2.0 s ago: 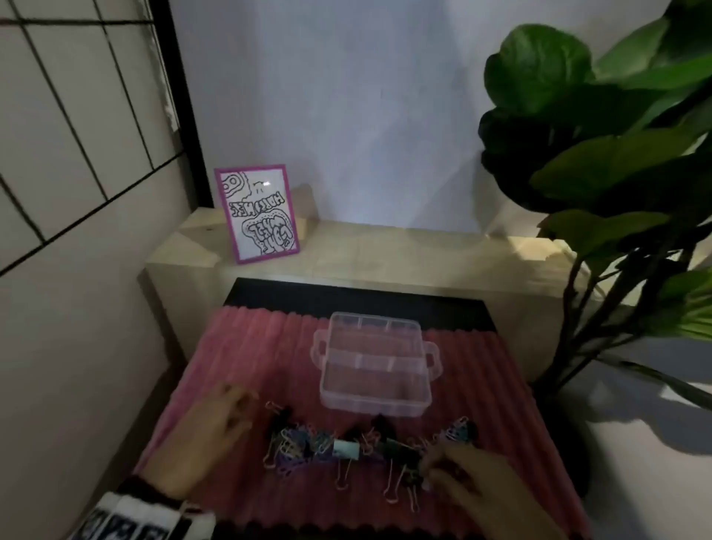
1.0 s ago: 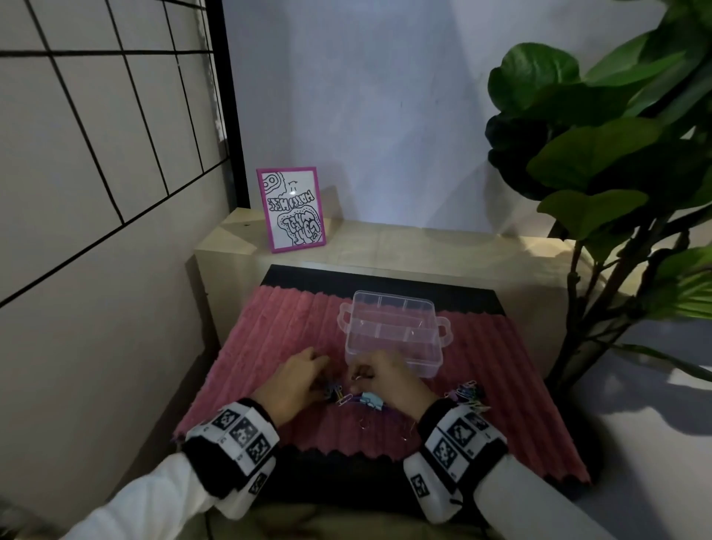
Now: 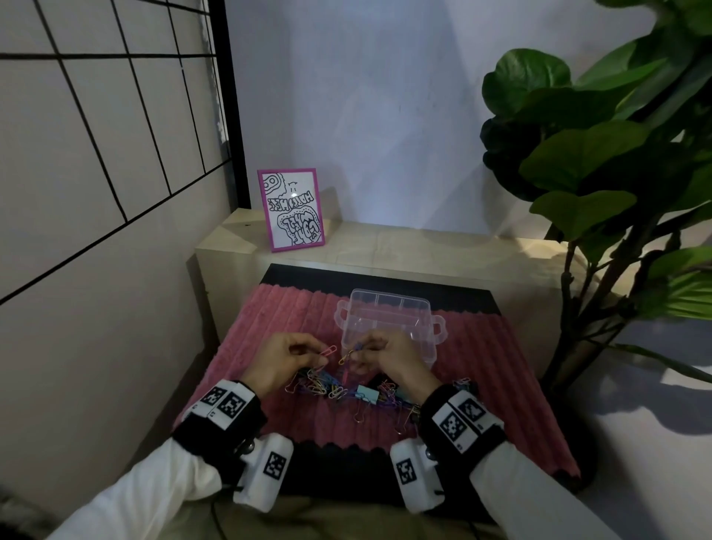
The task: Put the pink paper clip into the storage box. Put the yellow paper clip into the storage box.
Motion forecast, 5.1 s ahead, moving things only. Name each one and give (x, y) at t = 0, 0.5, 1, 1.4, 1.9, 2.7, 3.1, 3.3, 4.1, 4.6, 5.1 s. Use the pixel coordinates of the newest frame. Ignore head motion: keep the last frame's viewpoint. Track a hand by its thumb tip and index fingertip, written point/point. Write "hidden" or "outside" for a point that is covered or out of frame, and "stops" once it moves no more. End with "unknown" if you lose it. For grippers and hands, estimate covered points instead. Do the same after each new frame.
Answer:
pink paper clip: (329, 351) (331, 329) (358, 339) (378, 345) hidden hidden hidden hidden hidden hidden hidden
small bunch of pale paper clips: hidden hidden hidden hidden (360, 362) (371, 303) (370, 313) (368, 323) (393, 332) hidden hidden
blue and yellow paper clips: hidden hidden hidden hidden hidden hidden (323, 374) (322, 354) hidden hidden hidden
left hand: (327, 361)/(331, 352) (332, 336)/(336, 328) (372, 318)/(376, 310) (341, 323)/(364, 312) (299, 340)/(312, 338) (321, 380)/(323, 373) (323, 376)/(324, 370) (322, 364)/(322, 358) (358, 324)/(368, 319) (307, 353)/(312, 350) (355, 322)/(359, 320)
right hand: (353, 357)/(352, 352) (371, 331)/(363, 322) (336, 396)/(342, 376) (341, 388)/(333, 375) (356, 372)/(357, 361) (370, 306)/(367, 301) (369, 315)/(367, 312) (366, 328)/(367, 324) (391, 333)/(392, 337) (362, 339)/(351, 341) (359, 383)/(352, 390)

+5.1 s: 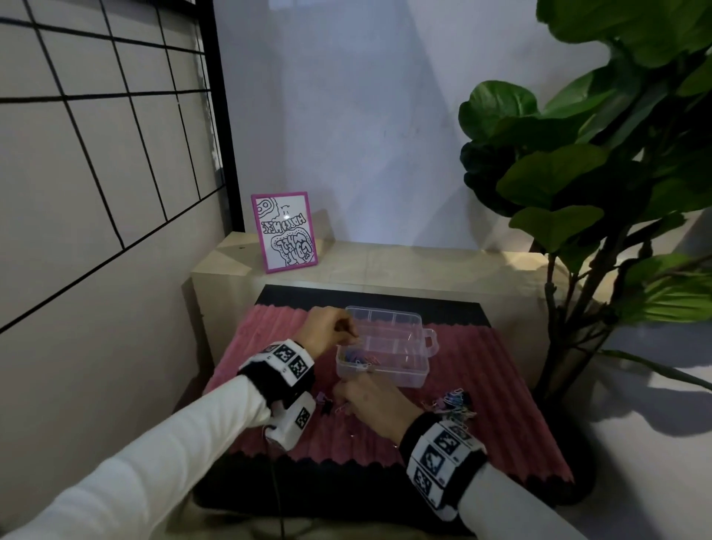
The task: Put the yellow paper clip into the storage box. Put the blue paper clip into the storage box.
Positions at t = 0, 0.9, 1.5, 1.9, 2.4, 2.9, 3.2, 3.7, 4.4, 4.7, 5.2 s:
white paper clip: hidden hidden hidden hidden hidden hidden hidden (275, 337) (269, 318) (338, 313) (364, 346)
left hand: (349, 338)/(353, 336) (304, 407)/(317, 383) (313, 408)/(310, 400) (281, 407)/(281, 400) (296, 407)/(308, 398) (314, 389)/(308, 390) (313, 395)/(305, 396) (272, 339)/(275, 340) (267, 321)/(268, 319) (331, 314)/(334, 312) (356, 341)/(359, 340)
right hand: (355, 398)/(348, 405) (350, 354)/(341, 357) (344, 405)/(338, 398) (375, 336)/(367, 334) (343, 391)/(342, 391) (363, 377)/(351, 382) (371, 348)/(365, 337) (339, 374)/(329, 380) (278, 378)/(271, 376) (273, 390)/(273, 400) (420, 374)/(421, 373)

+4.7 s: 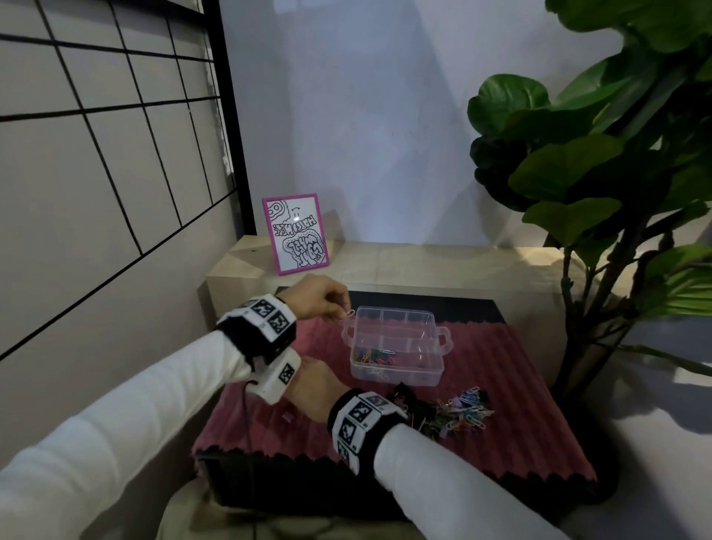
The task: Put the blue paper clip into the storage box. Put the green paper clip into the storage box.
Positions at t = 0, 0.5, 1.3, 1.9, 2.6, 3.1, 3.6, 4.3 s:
white paper clip: (352, 313) (378, 346) hidden hidden hidden hidden hidden hidden
left hand: (345, 314)/(347, 312) (369, 341)/(373, 339) (328, 373)/(340, 379) (370, 422)/(383, 380) (374, 387)/(380, 362) (401, 424)/(396, 395) (368, 409)/(369, 405) (373, 337)/(379, 336)
right hand: (289, 390)/(289, 400) (435, 372)/(436, 371) (395, 340)/(380, 332) (416, 395)/(404, 383) (387, 395)/(387, 390) (423, 356)/(422, 355) (390, 334)/(385, 331) (416, 408)/(422, 391)

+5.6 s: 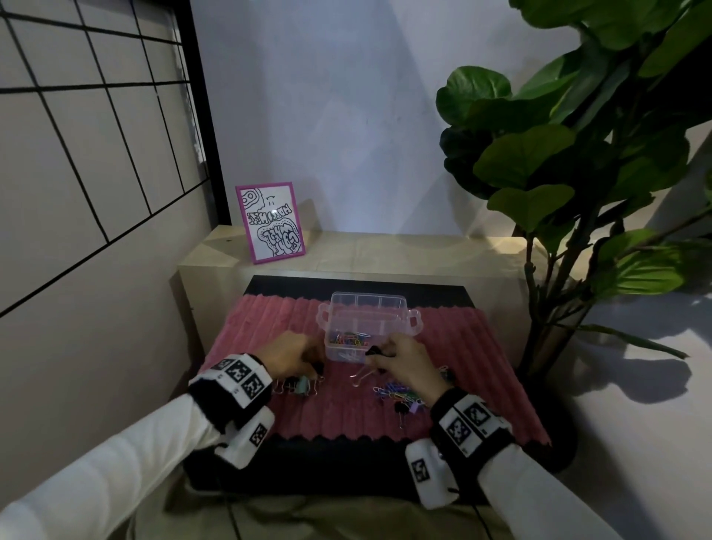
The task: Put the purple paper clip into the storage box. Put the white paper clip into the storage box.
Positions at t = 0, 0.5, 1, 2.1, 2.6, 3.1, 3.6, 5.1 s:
large black binder clip: (375, 355) (352, 383) hidden (347, 387) stops
white paper clip: hidden hidden hidden (413, 359) (433, 364) (432, 356) (385, 319) hidden
left hand: (317, 373)/(323, 357) (296, 342)/(305, 337) (380, 386)/(389, 373) (364, 332)/(365, 325) (351, 325)/(355, 319) (340, 325)/(350, 324) (333, 325)/(339, 311) (387, 363)/(388, 353)
right hand: (366, 361)/(375, 358) (355, 368)/(351, 368) (414, 367)/(410, 366) (415, 347)/(414, 347) (436, 333)/(431, 339) (428, 347)/(427, 331) (377, 316)/(358, 314) (451, 399)/(454, 377)

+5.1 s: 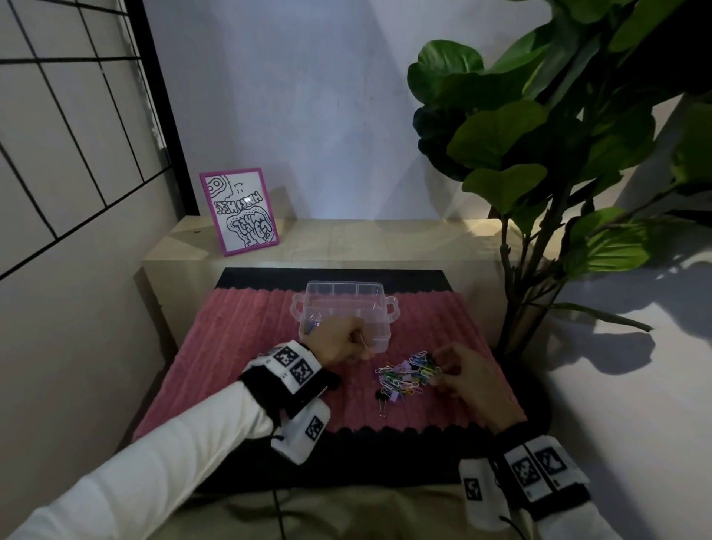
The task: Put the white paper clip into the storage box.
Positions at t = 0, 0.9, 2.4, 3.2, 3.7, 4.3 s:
pale linked paper clips: hidden hidden hidden (427, 355) (372, 305) hidden
left hand: (366, 352)/(366, 342) (315, 307)/(334, 309) (383, 365)/(394, 364) (320, 317)/(330, 320) (334, 329)/(343, 333) (386, 367)/(404, 369)
right hand: (431, 384)/(433, 362) (372, 312)/(370, 311) (409, 389)/(409, 379) (428, 357)/(424, 352) (373, 300)/(370, 299) (435, 346)/(416, 342)

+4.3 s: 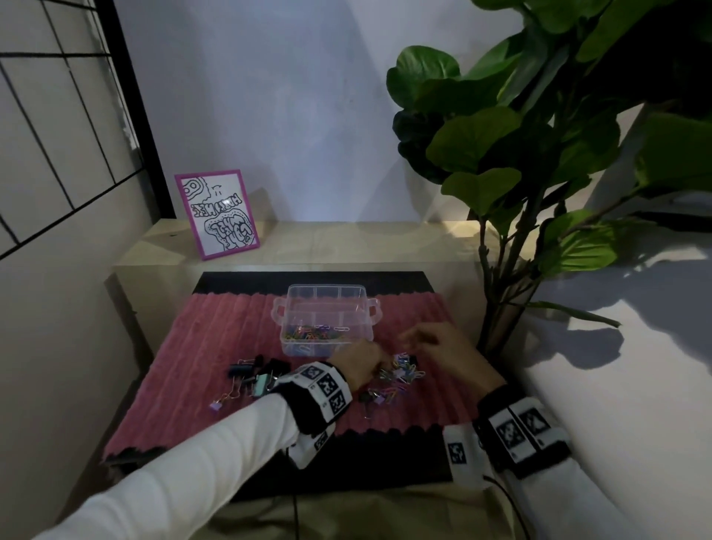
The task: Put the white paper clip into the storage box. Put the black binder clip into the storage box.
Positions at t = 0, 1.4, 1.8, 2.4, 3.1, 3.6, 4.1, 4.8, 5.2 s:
bunch of green and white paper clips: hidden hidden hidden hidden (357, 333) (296, 331) (308, 314) hidden hidden
dark green paper clip: hidden hidden hidden (441, 353) (412, 349) hidden hidden hidden hidden
left hand: (369, 370)/(388, 371) (298, 322)/(314, 317) (380, 360)/(389, 361) (413, 383)/(409, 377) (350, 335)/(352, 328) (289, 330)/(296, 321) (307, 310)/(315, 304) (305, 318)/(310, 308) (356, 314)/(358, 311)
right hand: (417, 347)/(399, 344) (401, 382)/(402, 376) (414, 353)/(416, 350) (442, 347)/(436, 343) (412, 344)/(398, 338) (342, 310)/(330, 311) (434, 348)/(421, 346) (405, 389)/(413, 371) (426, 377)/(425, 371)

